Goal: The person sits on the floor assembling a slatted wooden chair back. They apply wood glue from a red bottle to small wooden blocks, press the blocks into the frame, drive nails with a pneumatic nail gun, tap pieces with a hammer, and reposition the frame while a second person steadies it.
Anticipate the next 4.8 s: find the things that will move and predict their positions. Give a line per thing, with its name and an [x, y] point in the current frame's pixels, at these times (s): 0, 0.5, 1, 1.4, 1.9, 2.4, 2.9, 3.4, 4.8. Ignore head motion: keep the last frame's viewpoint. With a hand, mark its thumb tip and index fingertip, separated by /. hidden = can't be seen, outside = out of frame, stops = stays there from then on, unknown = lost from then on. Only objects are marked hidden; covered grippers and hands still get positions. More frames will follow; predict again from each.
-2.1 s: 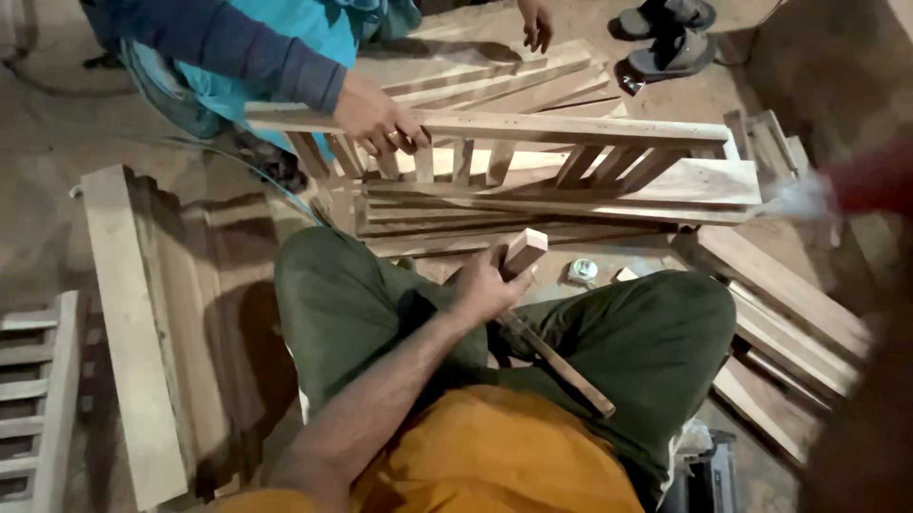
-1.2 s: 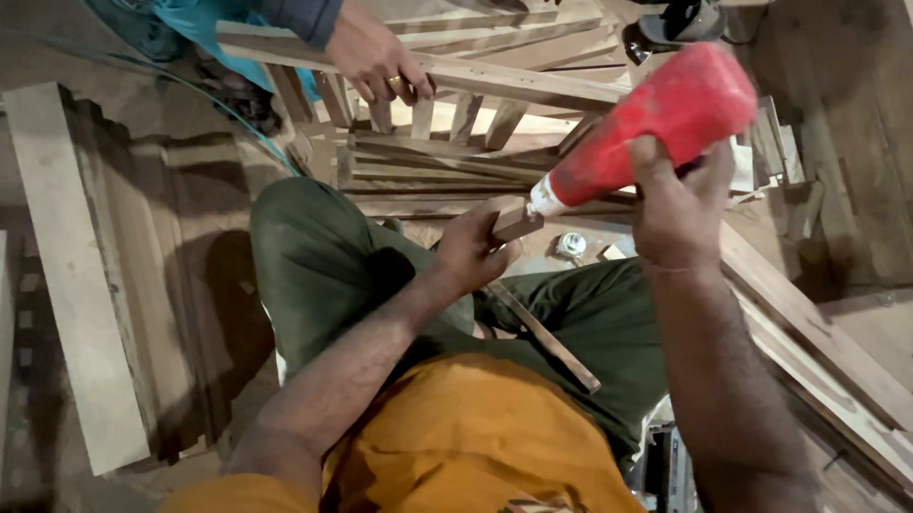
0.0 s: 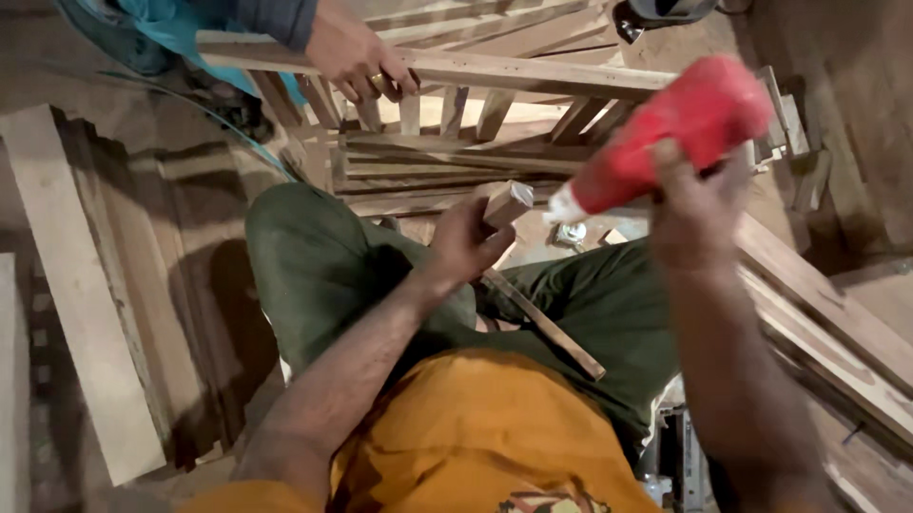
red glue bottle: [665, 137] [885, 392] [722, 435] [738, 433] [762, 431] stops
short square wooden slat: [505, 207] [459, 213] [510, 211] [548, 213] [514, 204] [511, 204] [509, 205] [505, 198] [443, 188]
left hand: [509, 232]/[490, 223] [477, 238]/[463, 213] [521, 232]/[509, 200] [560, 231]/[552, 187] [522, 222]/[519, 175] [517, 223]/[514, 175] [519, 222]/[514, 177] [515, 218]/[507, 174] [454, 201]/[440, 194]
right hand: [677, 149]/[707, 119] [838, 382]/[844, 378] [735, 425]/[743, 409] [708, 264]/[723, 237] [521, 254]/[549, 189] [505, 258]/[530, 182] [530, 239]/[555, 164] [529, 260]/[551, 195] [471, 237]/[500, 202]

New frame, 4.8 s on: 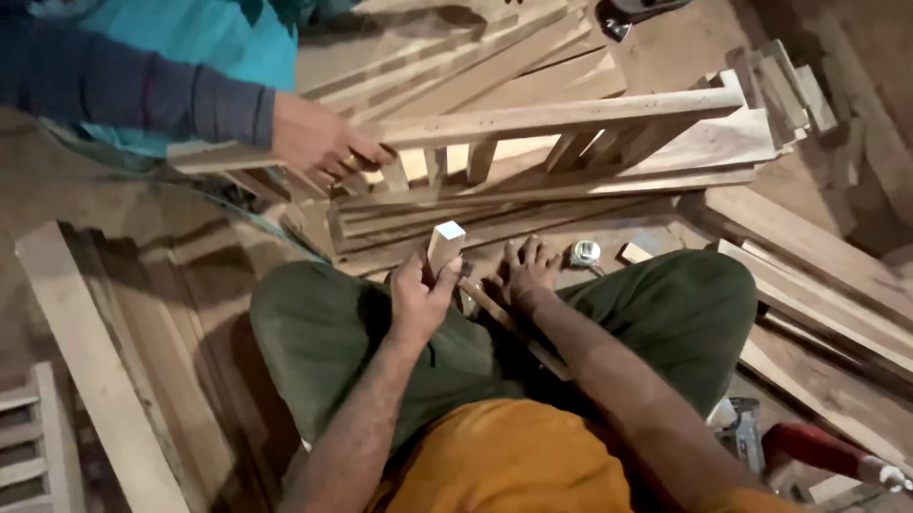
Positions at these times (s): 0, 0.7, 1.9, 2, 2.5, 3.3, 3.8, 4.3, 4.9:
short square wooden slat: [444, 249] [535, 209] [524, 141] [524, 141] [528, 141] [526, 143] [529, 159] stops
slatted wooden chair back frame: [482, 150] [482, 150] [495, 127] [495, 126] [493, 127] [494, 129] [495, 147] [497, 160] [489, 152]
left hand: [456, 262]/[442, 254] [526, 220]/[515, 187] [548, 97]/[519, 98] [546, 98]/[519, 97] [518, 128]/[509, 98] [516, 131]/[507, 93] [521, 149]/[508, 118] [526, 154]/[509, 145] [527, 152]/[520, 124]
right hand: [483, 277]/[508, 236] [506, 228]/[526, 204] [502, 164]/[520, 146] [501, 162]/[518, 149] [503, 158]/[521, 138] [501, 158]/[520, 138] [504, 167]/[518, 160] [568, 222]/[576, 220] [499, 289]/[497, 275]

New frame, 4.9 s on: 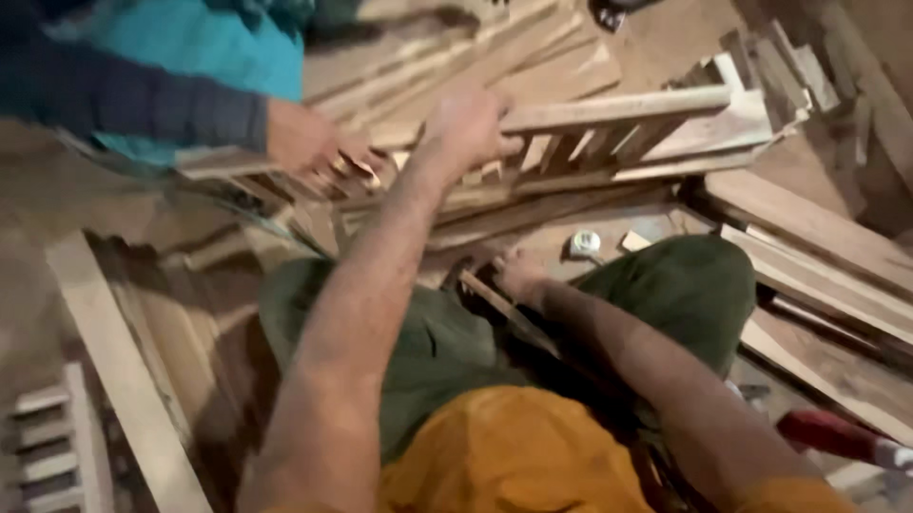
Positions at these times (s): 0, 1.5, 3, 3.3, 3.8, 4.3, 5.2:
small pale wooden spacer block: hidden [493, 183] [507, 187] [543, 174] [549, 165] [511, 192] [498, 184]
right hand: [499, 283]/[498, 269] [502, 176]/[486, 184] [520, 180]/[505, 187] [554, 172]/[539, 185] [558, 160]/[539, 173] [524, 189]/[511, 190] [503, 165]/[488, 171]

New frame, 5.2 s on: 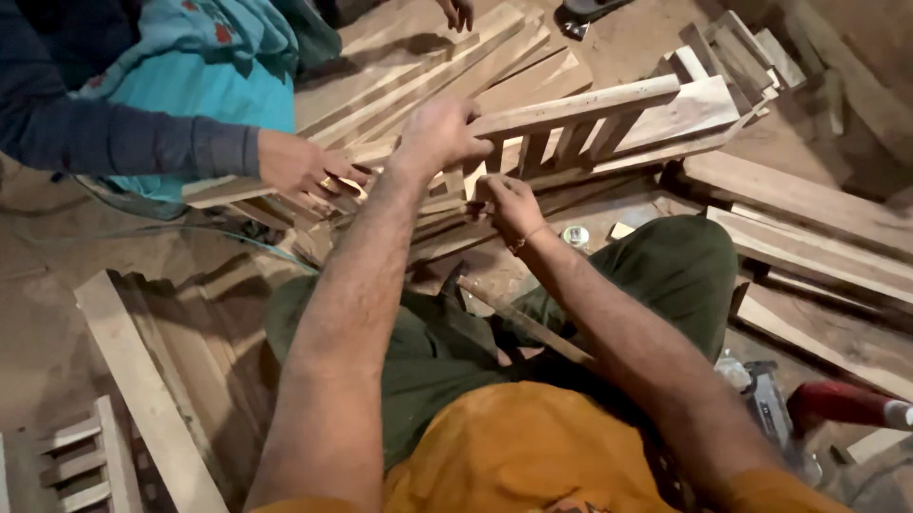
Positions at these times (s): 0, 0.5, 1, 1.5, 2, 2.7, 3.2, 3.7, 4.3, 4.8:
left hand: [486, 148]/[477, 123] [484, 150]/[479, 121] [486, 150]/[478, 122] [486, 152]/[476, 127] [487, 151]/[477, 123] [494, 148]/[481, 114] [491, 128]/[482, 122] [489, 150]/[479, 124] stops

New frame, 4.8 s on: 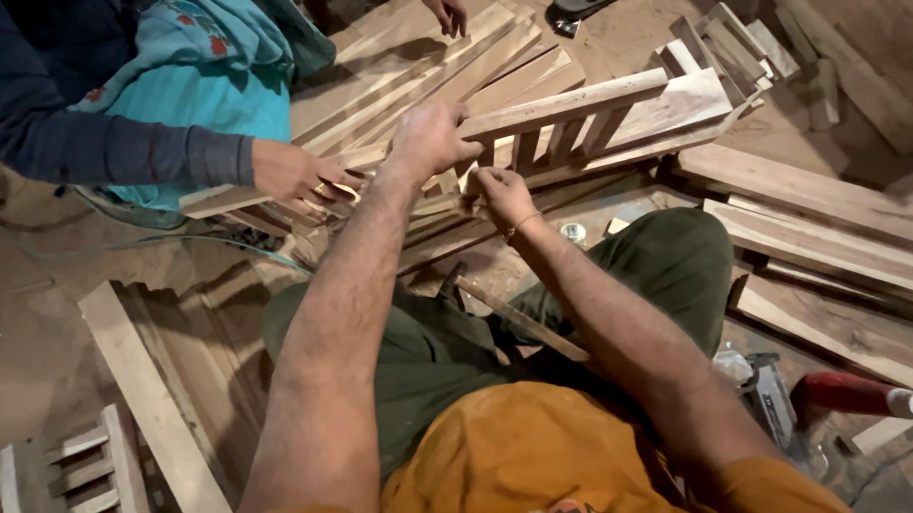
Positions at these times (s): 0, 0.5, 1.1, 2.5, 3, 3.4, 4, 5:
small pale wooden spacer block: [469, 184] [502, 171] [511, 161] [487, 277] stops
left hand: [476, 151]/[467, 123] [477, 155]/[463, 122] [476, 153]/[465, 123] [478, 151]/[468, 130] [478, 152]/[468, 132] [477, 151]/[464, 128] [477, 153]/[462, 131] [481, 130]/[473, 122]
right hand: [470, 163]/[461, 178] [517, 173]/[504, 176] [524, 159]/[514, 172] [474, 157]/[490, 146] [474, 158]/[488, 145] [473, 156]/[487, 142] [476, 156]/[489, 141] [726, 231]/[728, 231]

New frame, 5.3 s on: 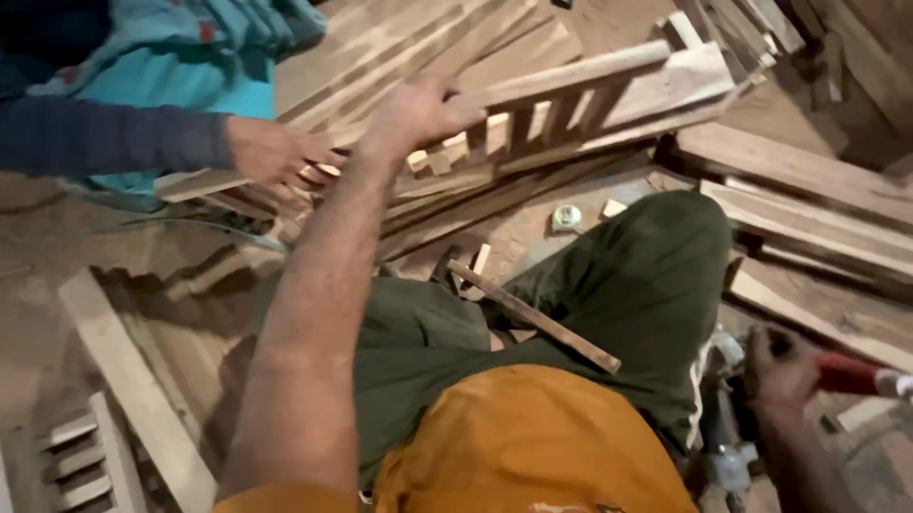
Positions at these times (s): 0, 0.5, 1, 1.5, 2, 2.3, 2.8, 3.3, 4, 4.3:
pneumatic nail gun: [728, 406] [742, 407] [750, 361] [893, 168] [615, 7] [579, 0] [546, 3] [531, 7] [546, 14] [532, 21]
slatted wooden chair back frame: [447, 134] [450, 135] [437, 135] [429, 141] [417, 146] [407, 143] [401, 142] [399, 143] [413, 141] [409, 141]
left hand: [478, 114]/[455, 95] [471, 129]/[444, 94] [476, 125]/[460, 101] [477, 122]/[464, 98] [481, 123]/[466, 96] [480, 117]/[462, 86] [489, 112]/[456, 83] [483, 140]/[460, 66] [482, 134]/[455, 72] [490, 131]/[452, 60]
right hand: [754, 327]/[757, 332] [687, 418]/[735, 390] [735, 368]/[757, 364] [890, 241]/[883, 227] [671, 51]/outside [628, 24]/[624, 8] [598, 26]/[598, 17] [582, 46]/[596, 30] [582, 36]/[595, 29] [572, 41]/[581, 38]

